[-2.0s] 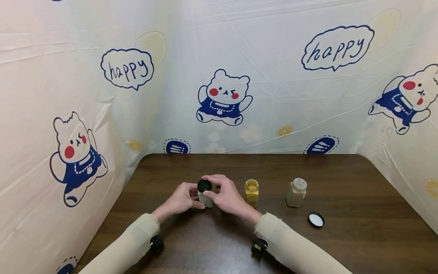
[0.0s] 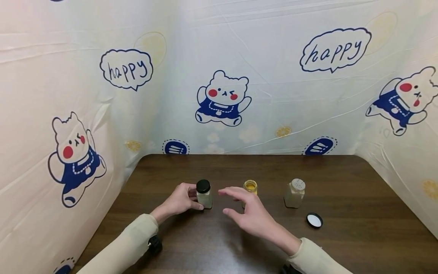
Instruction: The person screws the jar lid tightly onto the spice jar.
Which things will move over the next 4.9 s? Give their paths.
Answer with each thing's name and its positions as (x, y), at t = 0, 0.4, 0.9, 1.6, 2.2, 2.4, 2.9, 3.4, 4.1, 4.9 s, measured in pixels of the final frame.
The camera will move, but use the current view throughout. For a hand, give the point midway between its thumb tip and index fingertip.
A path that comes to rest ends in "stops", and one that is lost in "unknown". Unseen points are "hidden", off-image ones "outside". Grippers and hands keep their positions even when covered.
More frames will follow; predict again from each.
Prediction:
left hand: (199, 201) (199, 201) (199, 201) (197, 194) (194, 186) (194, 182) (200, 177) (218, 184) (231, 197) (236, 197)
right hand: (214, 202) (219, 211) (230, 215) (242, 214) (248, 215) (248, 215) (250, 214) (251, 214) (252, 215) (255, 213)

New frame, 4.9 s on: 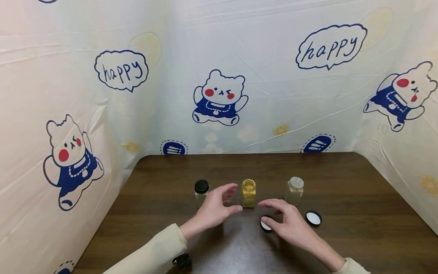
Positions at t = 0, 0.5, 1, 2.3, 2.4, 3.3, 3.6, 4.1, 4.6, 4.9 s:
left hand: (234, 197) (235, 194) (236, 194) (242, 197) stops
right hand: (253, 213) (254, 213) (255, 215) (257, 222) (257, 222) (257, 225) (258, 226) (259, 226) stops

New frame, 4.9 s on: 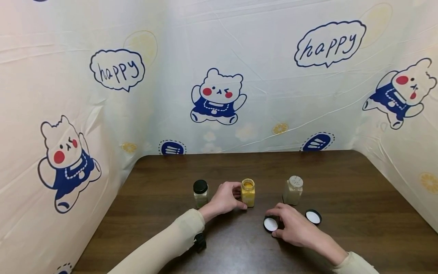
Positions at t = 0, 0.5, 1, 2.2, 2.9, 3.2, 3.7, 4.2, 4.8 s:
black jar lid: (271, 224) (272, 223) (272, 223) (271, 220) (270, 218) (270, 217) (268, 214) (267, 209) (266, 204)
right hand: (262, 227) (263, 226) (264, 226) (262, 221) (261, 220) (262, 218) (261, 215) (258, 210) (258, 205)

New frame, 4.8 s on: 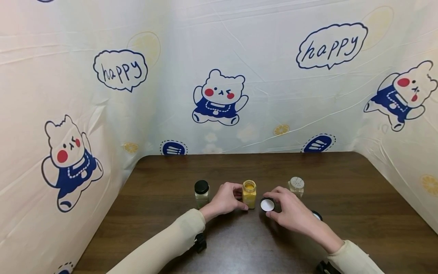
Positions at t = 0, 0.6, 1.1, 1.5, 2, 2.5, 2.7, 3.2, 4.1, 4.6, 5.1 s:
black jar lid: (268, 205) (268, 201) (267, 198) (265, 196) (264, 194) (263, 193) (263, 193) (263, 191) (262, 189) (260, 185) (257, 184)
right hand: (259, 205) (258, 202) (257, 198) (257, 196) (255, 195) (254, 194) (254, 193) (253, 192) (251, 187) (248, 184) (245, 183)

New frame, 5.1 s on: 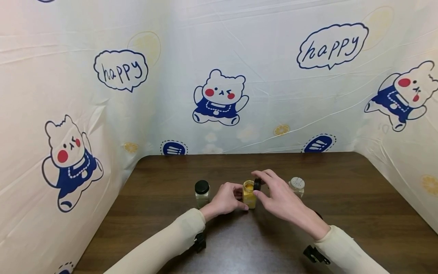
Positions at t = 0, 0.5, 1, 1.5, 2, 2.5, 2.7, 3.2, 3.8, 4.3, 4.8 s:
right hand: (245, 183) (243, 183) (241, 182) (239, 183) stops

